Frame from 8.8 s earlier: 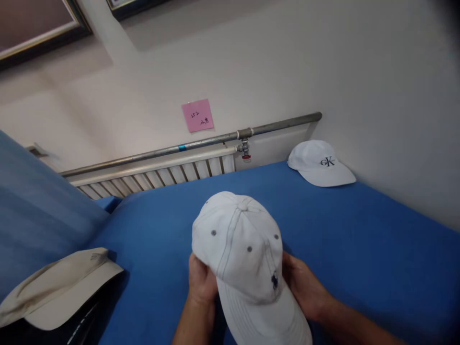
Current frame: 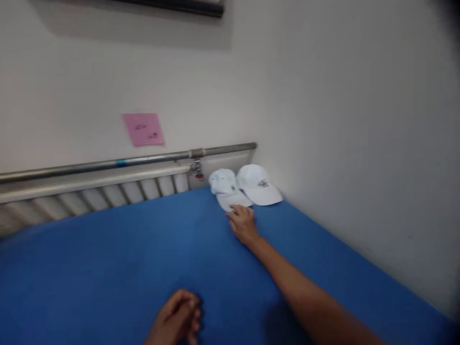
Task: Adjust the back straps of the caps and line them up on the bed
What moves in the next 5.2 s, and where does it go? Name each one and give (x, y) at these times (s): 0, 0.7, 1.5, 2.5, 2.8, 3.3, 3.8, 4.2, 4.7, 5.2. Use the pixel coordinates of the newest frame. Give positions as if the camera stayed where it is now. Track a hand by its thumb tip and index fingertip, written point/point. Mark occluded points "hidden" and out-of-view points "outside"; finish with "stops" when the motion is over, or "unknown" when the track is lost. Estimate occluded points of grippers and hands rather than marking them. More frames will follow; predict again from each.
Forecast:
beige cap: hidden outside outside (190, 336) (187, 336) (175, 339) outside outside outside outside
left hand: (204, 295)/(201, 305) outside outside (142, 274)/(141, 259) (152, 318)/(162, 290) (147, 320)/(150, 313) (147, 327)/(152, 326) (160, 338)/(166, 325) (157, 337)/(162, 336) outside/(158, 343)
right hand: (234, 219)/(227, 215) (196, 293)/(189, 288) (201, 296)/(194, 299) (223, 282)/(219, 294) (221, 274)/(216, 282) (220, 314)/(199, 307) (204, 344)/outside (193, 328)/(187, 327) (198, 323)/(192, 330) (194, 334)/outside

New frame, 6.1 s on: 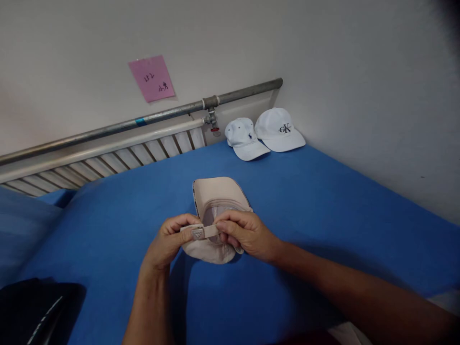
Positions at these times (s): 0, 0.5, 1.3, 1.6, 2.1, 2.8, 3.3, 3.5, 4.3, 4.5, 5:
left hand: (198, 229)/(201, 231) (201, 227)/(203, 227) (202, 223)/(204, 219) (205, 224)/(206, 221) (206, 226)/(206, 221) (208, 229)/(210, 228) (212, 232)/(212, 227) (200, 215)/(208, 217) (211, 244)/(213, 235) (212, 251)/(213, 243) (207, 237)/(212, 236)
right hand: (218, 223)/(215, 230) (217, 222)/(217, 229) (217, 223)/(220, 229) (215, 225)/(216, 230) (222, 232)/(219, 220) (221, 235)/(221, 226) (217, 239)/(218, 223) (218, 235)/(217, 225) (220, 233)/(228, 236) (219, 235)/(228, 238) (223, 227)/(221, 226)

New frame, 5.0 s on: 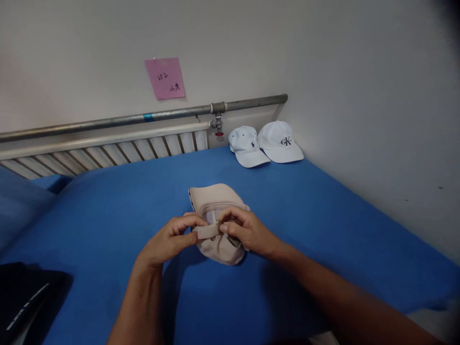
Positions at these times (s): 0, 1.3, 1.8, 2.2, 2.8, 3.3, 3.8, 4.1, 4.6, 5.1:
left hand: (207, 235)/(211, 234) (204, 220)/(208, 216) (210, 225)/(207, 219) (211, 222)/(202, 220) (214, 220)/(204, 218) (218, 221)/(208, 221) (214, 217)/(203, 218) (215, 218)/(205, 218) (218, 223)/(207, 223) (213, 222)/(203, 221)

